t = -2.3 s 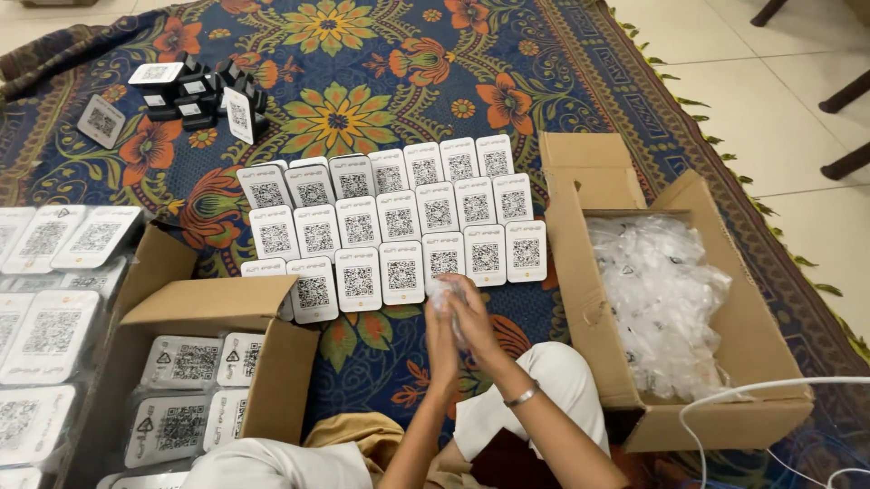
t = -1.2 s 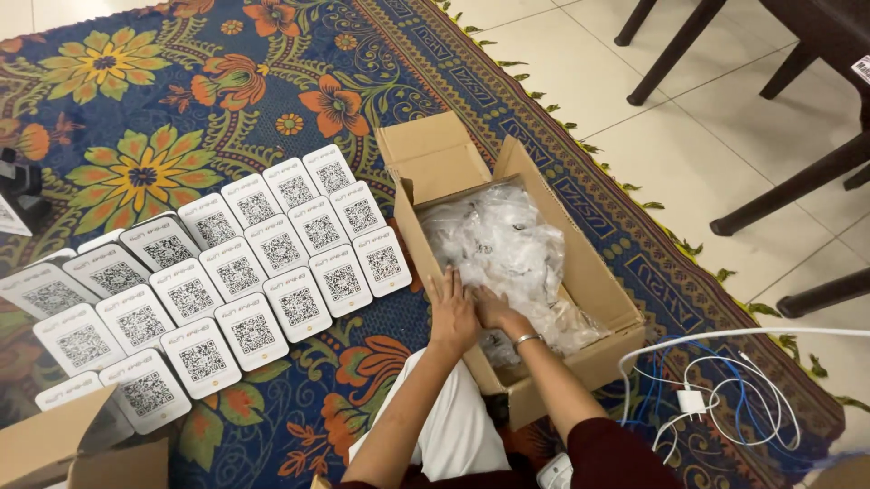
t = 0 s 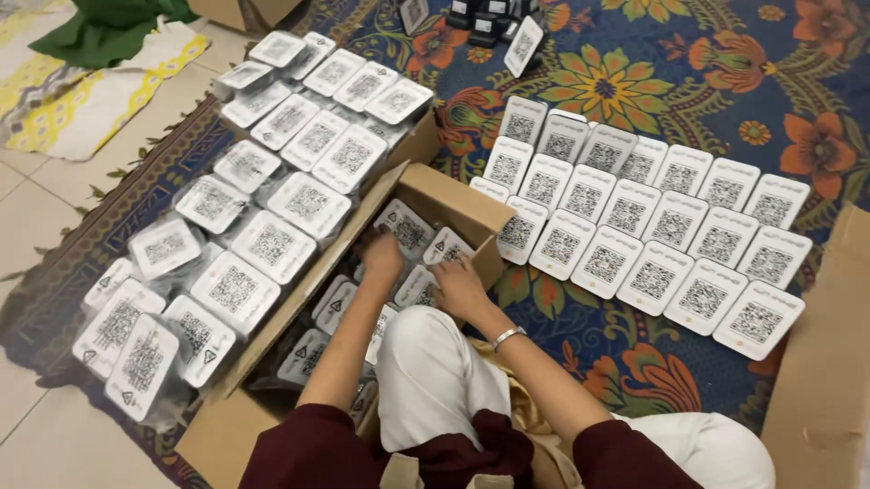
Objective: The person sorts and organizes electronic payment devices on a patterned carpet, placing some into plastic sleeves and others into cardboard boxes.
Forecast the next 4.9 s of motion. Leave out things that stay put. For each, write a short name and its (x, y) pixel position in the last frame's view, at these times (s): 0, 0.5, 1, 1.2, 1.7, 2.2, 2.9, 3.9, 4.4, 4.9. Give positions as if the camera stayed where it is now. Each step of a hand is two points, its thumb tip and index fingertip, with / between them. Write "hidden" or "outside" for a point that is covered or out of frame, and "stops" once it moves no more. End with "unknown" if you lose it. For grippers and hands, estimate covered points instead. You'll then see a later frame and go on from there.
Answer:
white QR code payment device: (404, 228) (405, 228) (569, 238) (603, 276) (595, 276) (576, 253) (591, 272) (585, 334) (678, 249) (662, 167)
clear plastic sleeve: (404, 228) (408, 232) (576, 242) (618, 280) (644, 292) (625, 270) (644, 291) (599, 336) (551, 211) (583, 230)
left hand: (390, 244)/(379, 226) (407, 254)/(397, 229) (546, 220)/(548, 209) (579, 258)/(572, 254) (575, 258)/(573, 267) (549, 234)/(561, 246) (563, 246)/(573, 260) (570, 282)/(551, 303) (525, 215)/(525, 193) (557, 233)/(570, 208)
right hand: (427, 286)/(426, 267) (433, 282)/(432, 277) (644, 285)/(631, 268) (678, 310)/(664, 301) (705, 324)/(712, 332) (770, 333)/(796, 329) (694, 322)/(696, 307) (597, 336)/(593, 324) (697, 260)/(674, 261) (670, 179)/(678, 168)

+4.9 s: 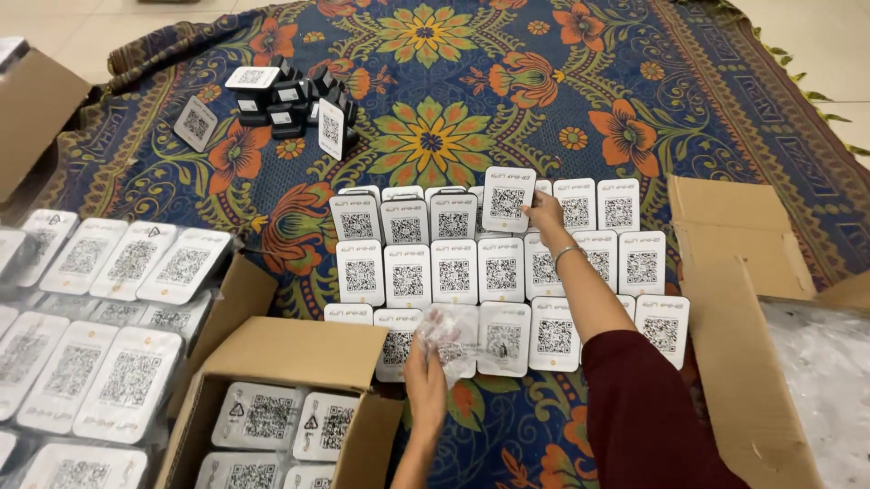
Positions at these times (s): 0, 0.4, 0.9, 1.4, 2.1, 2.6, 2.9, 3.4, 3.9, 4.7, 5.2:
white QR code payment device: (508, 200) (503, 222) (494, 222) stops
clear plastic sleeve: (455, 340) (458, 348) (517, 396) (673, 405) (734, 398) hidden hidden hidden hidden hidden hidden
white QR code payment device: outside outside outside outside outside outside outside outside outside (482, 476) (431, 439)
clear plastic sleeve: outside outside outside outside outside outside outside outside outside (489, 454) (471, 430)
left hand: (432, 347)/(433, 311) (431, 349)/(432, 322) (507, 402)/(496, 355) (641, 397)/(653, 387) (753, 438)/(733, 403) (743, 422)/(751, 388) (476, 346)/(466, 316) (263, 460)/(235, 443) outside (459, 417)/(446, 371) (386, 369)/(408, 345)
right hand: (521, 208)/(522, 194) (515, 225)/(522, 207) (526, 402)/(527, 375) (698, 467)/(692, 422) (690, 440)/(698, 397) (787, 445)/(792, 409) (528, 405)/(520, 392) (288, 480)/(295, 461) (295, 467)/(303, 459) (505, 437)/(496, 393) (494, 440)/(495, 414)

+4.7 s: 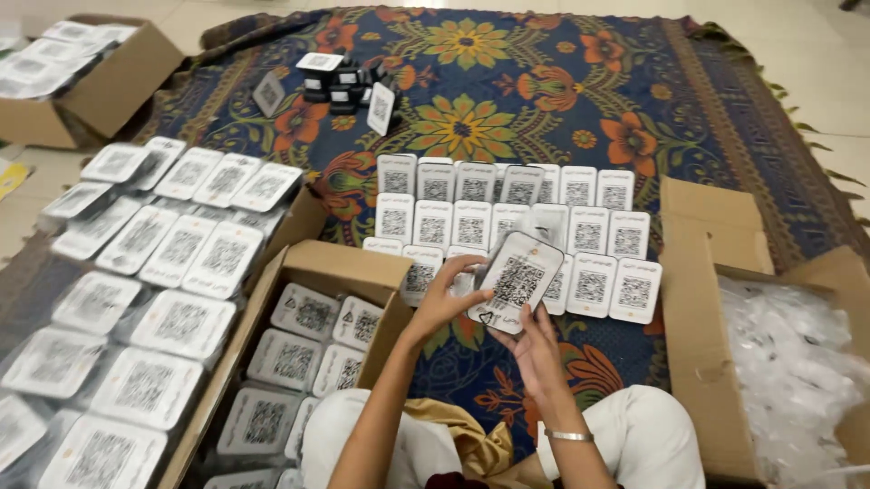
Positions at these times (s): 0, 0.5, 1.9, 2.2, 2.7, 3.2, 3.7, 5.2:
white QR code payment device: (517, 283) (477, 276) (504, 337) (514, 341) (521, 335) (561, 322) (565, 214) (537, 189)
clear plastic sleeve: (522, 269) (506, 271) (490, 311) (520, 328) (513, 310) (496, 281) (515, 260) (515, 264)
left hand: (491, 296)/(483, 268) (437, 267)/(450, 260) (441, 275)/(441, 298) (512, 314)/(510, 286) (492, 294)/(489, 290) (475, 266)/(461, 278) (475, 287)/(483, 264) (472, 303)/(478, 284)
right hand: (523, 310)/(518, 288) (513, 325)/(514, 312) (518, 340)/(516, 332) (523, 336)/(521, 325) (526, 329)/(533, 313) (576, 315)/(562, 315) (584, 217)/(584, 200) (548, 192)/(559, 173)

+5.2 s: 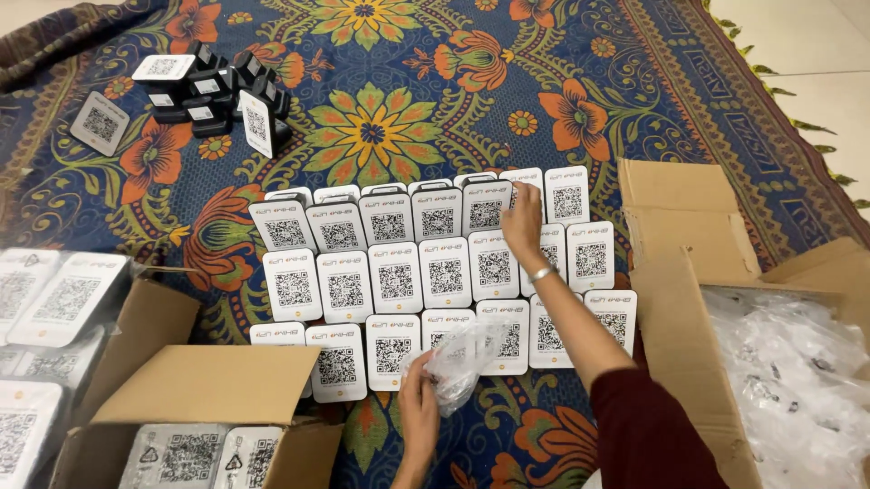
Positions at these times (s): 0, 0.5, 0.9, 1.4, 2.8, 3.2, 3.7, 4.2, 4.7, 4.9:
clear plastic sleeve: (465, 359) (511, 418) (786, 397) (698, 396) hidden hidden hidden hidden hidden hidden
white QR code payment device: hidden hidden hidden hidden hidden hidden (299, 442) outside outside (425, 485)
clear plastic sleeve: hidden hidden hidden hidden hidden hidden (302, 427) outside (464, 472) outside
left hand: (424, 381)/(429, 353) (482, 393)/(505, 382) (778, 422)/(763, 371) (711, 432)/(691, 415) outside/(187, 476) outside (275, 468)/(259, 427) outside/(438, 459) outside/(413, 440) outside/(413, 443)
right hand: (502, 209)/(511, 184) (517, 475)/(498, 427) (790, 411)/(809, 374) (672, 429)/(673, 403) outside outside outside/(319, 468) (507, 470)/(503, 453) (523, 470)/(514, 455) outside/(537, 481)

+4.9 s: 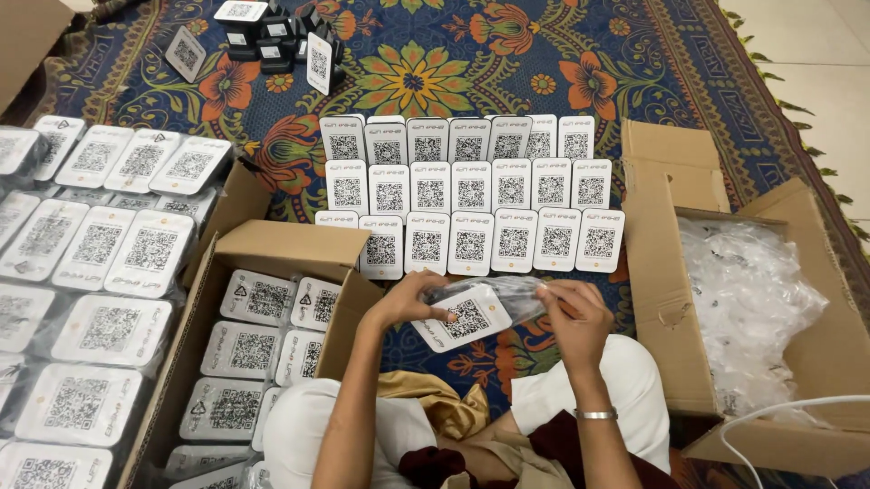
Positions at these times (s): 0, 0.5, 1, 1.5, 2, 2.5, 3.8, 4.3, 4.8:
white QR code payment device: (461, 316) (461, 322) (469, 332) (506, 304) (515, 309) (519, 315) (547, 142) (536, 145) (527, 140)
clear plastic sleeve: (492, 304) (496, 313) (495, 327) (514, 300) (446, 277) (465, 304) (502, 272) (499, 282) (526, 302)
left hand: (452, 325)/(452, 291) (450, 327)/(452, 295) (457, 330)/(461, 302) (484, 284)/(478, 266) (417, 268)/(408, 226) (462, 273)/(465, 280) (486, 275)/(478, 264) (485, 289)/(476, 276) (512, 304)/(501, 284)
right hand: (544, 288)/(547, 283) (535, 301)/(530, 309) (510, 332)/(506, 305) (538, 306)/(533, 301) (543, 299)/(532, 300) (542, 305)/(525, 310) (559, 147)/(560, 138) (550, 157)/(558, 143) (537, 334)/(517, 277)

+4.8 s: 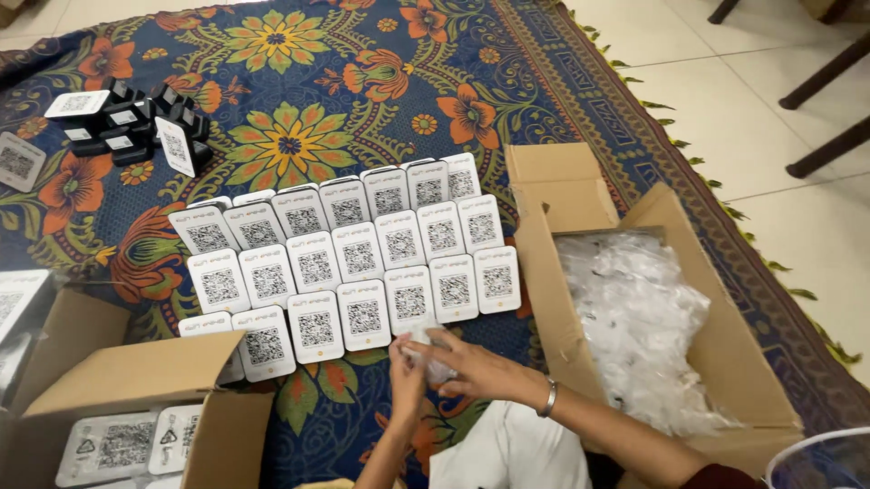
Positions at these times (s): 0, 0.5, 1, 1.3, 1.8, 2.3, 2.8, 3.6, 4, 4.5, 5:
clear plastic sleeve: (432, 356) (603, 310) (578, 334) hidden hidden hidden hidden hidden hidden hidden hidden
white QR code payment device: (177, 437) (177, 437) (177, 437) (177, 437) (177, 437) (177, 437) (186, 402) (162, 358) (235, 354) (311, 380) (332, 413)
clear plastic sleeve: (177, 437) (177, 437) (177, 437) (177, 437) (177, 437) (177, 437) (186, 402) (198, 364) (274, 357) (324, 385) (301, 384)
left hand: (426, 355)/(413, 335) (605, 335)/(592, 294) (581, 366)/(571, 354) (575, 366)/(569, 353) (339, 357)/(341, 345) (158, 415)/(145, 416) (206, 402)/(200, 379) (151, 338)/(170, 320) (210, 341)/(248, 326) (274, 339)/(311, 334) (272, 351)/(273, 331)
right hand: (439, 394)/(406, 341) (597, 326)/(596, 277) (579, 370)/(571, 343) (596, 378)/(584, 356) (359, 388)/(350, 375) (154, 479)/(167, 465) (160, 482)/(174, 464) outside/(149, 472) (334, 409)/(323, 402) (371, 381)/(374, 354) (370, 389)/(375, 369)

